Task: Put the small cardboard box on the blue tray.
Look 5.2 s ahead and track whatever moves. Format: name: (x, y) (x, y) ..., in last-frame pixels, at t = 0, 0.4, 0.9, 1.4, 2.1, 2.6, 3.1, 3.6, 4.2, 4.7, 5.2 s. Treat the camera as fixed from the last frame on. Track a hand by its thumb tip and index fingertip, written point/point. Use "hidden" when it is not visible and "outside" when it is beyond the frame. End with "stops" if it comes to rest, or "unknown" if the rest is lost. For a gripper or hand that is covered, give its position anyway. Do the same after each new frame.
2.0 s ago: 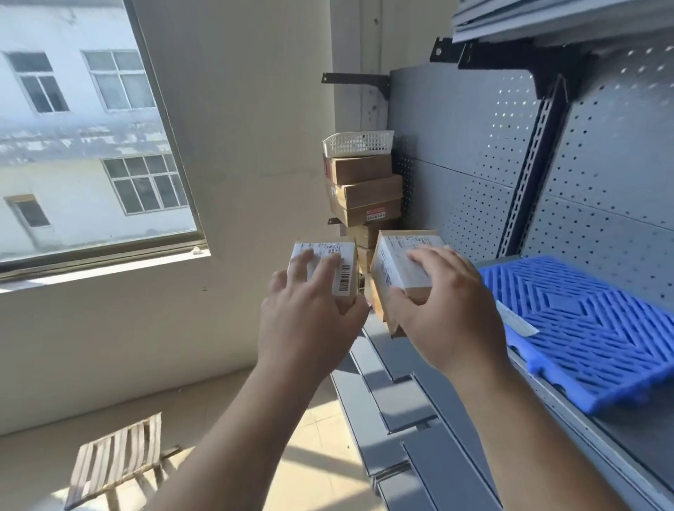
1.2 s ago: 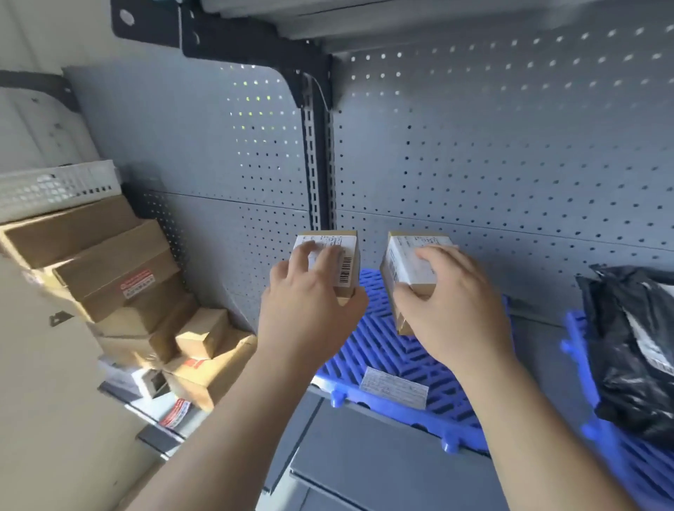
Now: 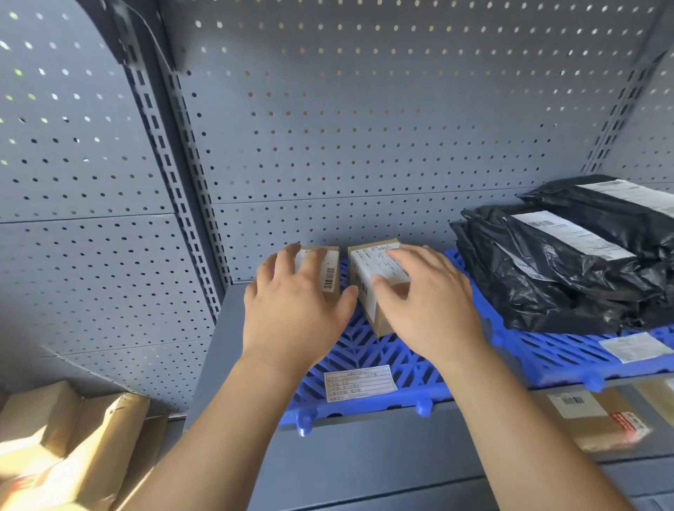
small cardboard box with white label: (318, 274) (305, 289) stops
small cardboard box with white label: (378, 280) (392, 286) stops
left hand: (354, 284)/(319, 248) (380, 297)/(353, 255) outside/(636, 286) outside outside outside outside outside outside outside outside/(672, 360)
right hand: (378, 275)/(390, 251) (412, 294)/(426, 263) outside outside outside outside outside outside outside outside outside

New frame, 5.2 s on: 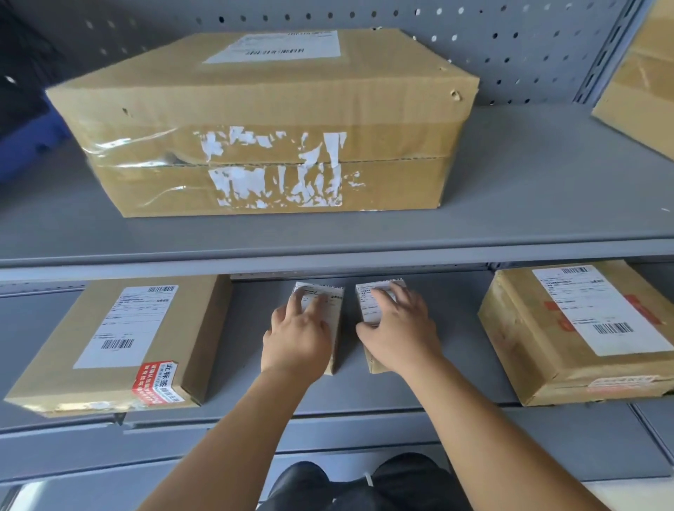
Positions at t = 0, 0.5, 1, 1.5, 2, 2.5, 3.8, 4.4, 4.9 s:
small white-topped cardboard box: (318, 321) (315, 329) (286, 332) (262, 402) outside hidden hidden hidden hidden
small white-topped cardboard box: (381, 319) (388, 331) (381, 342) (399, 403) outside hidden hidden hidden hidden
left hand: (318, 318)/(324, 292) (342, 353)/(326, 308) (314, 363)/(298, 301) (313, 461)/(270, 357) outside unknown
right hand: (364, 322)/(373, 289) (366, 346)/(375, 301) (361, 361)/(376, 305) (374, 449)/(385, 349) outside unknown

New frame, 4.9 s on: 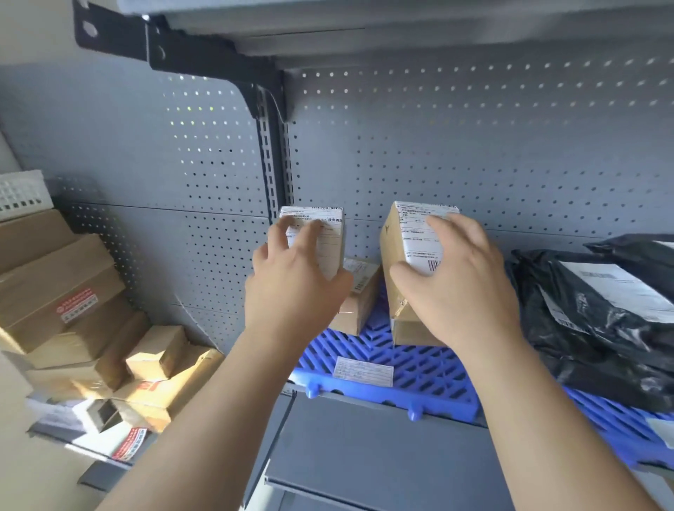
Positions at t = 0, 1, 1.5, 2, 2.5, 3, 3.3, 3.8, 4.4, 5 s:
small cardboard box with white label: (356, 296) (356, 296) (356, 296) (356, 296) (356, 296) (347, 309) stops
small cardboard box with white label: (425, 312) (425, 312) (425, 312) (425, 312) (425, 312) (408, 319) (407, 320) (403, 321) (402, 320) (404, 315)
small white-topped cardboard box: (314, 244) (348, 246) (349, 250) (340, 248) (340, 248) (351, 252) stops
small white-topped cardboard box: (419, 266) (413, 247) (408, 255) (418, 255) stops
left hand: (347, 259)/(322, 221) (374, 230)/(352, 224) (356, 215)/(345, 215) (315, 201)/(324, 200) (299, 238)/(335, 240) (321, 253)/(356, 254) (318, 245)/(351, 250) (342, 267)/(344, 248) (344, 268)/(344, 249) (321, 268)/(309, 239)
right hand: (403, 262)/(429, 213) (400, 233)/(418, 225) (409, 205)/(421, 211) (452, 209)/(453, 204) (472, 251)/(443, 248) (439, 258)/(438, 252) (434, 264)/(433, 253) (405, 284)/(431, 252) (397, 287)/(434, 252) (403, 286)/(458, 252)

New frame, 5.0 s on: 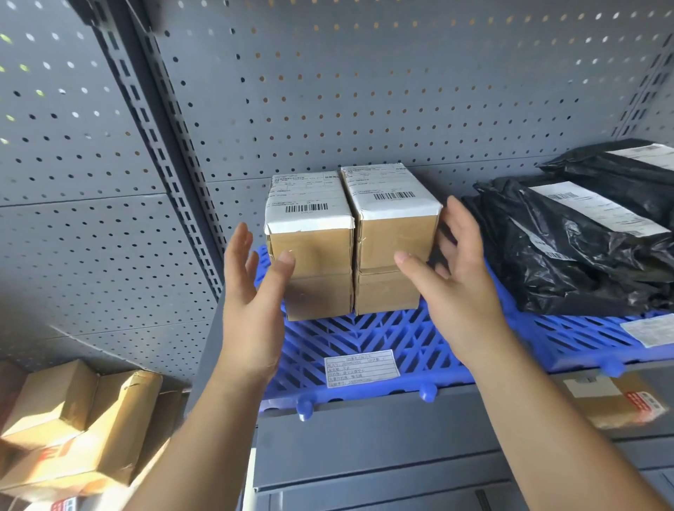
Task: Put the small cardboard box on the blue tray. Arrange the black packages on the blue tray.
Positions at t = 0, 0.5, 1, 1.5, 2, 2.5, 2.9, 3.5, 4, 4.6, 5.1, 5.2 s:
bunch of black plastic packages: (579, 232) (579, 232) (579, 232) (579, 232) (579, 232) (579, 232) (649, 234) (636, 229) outside (654, 225) (621, 226) (621, 226)
left hand: (286, 261)/(248, 217) (368, 301)/(306, 249) outside outside outside (584, 169)/(561, 169) (546, 216)/(548, 222) (553, 213)/(554, 226) (641, 213)/(564, 181) (619, 225)/(554, 194) (588, 280)/(540, 225) (589, 276)/(538, 227)
right hand: (395, 257)/(446, 199) (535, 292)/(588, 205) outside outside outside outside outside outside outside outside outside outside

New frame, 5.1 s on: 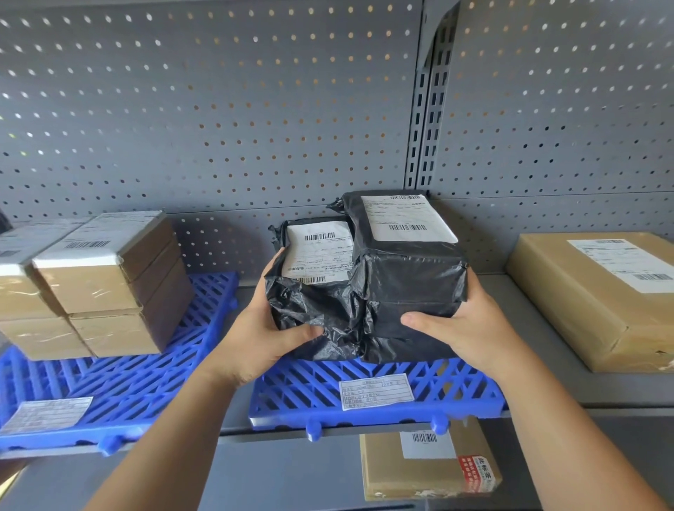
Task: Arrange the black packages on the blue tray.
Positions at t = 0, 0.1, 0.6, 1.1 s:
left hand: (318, 332)/(296, 273) (318, 328)/(296, 274) (312, 328)/(287, 254) (316, 326)/(285, 251)
right hand: (403, 323)/(424, 270) (404, 323)/(424, 269) (404, 321)/(418, 271) (403, 316)/(446, 260)

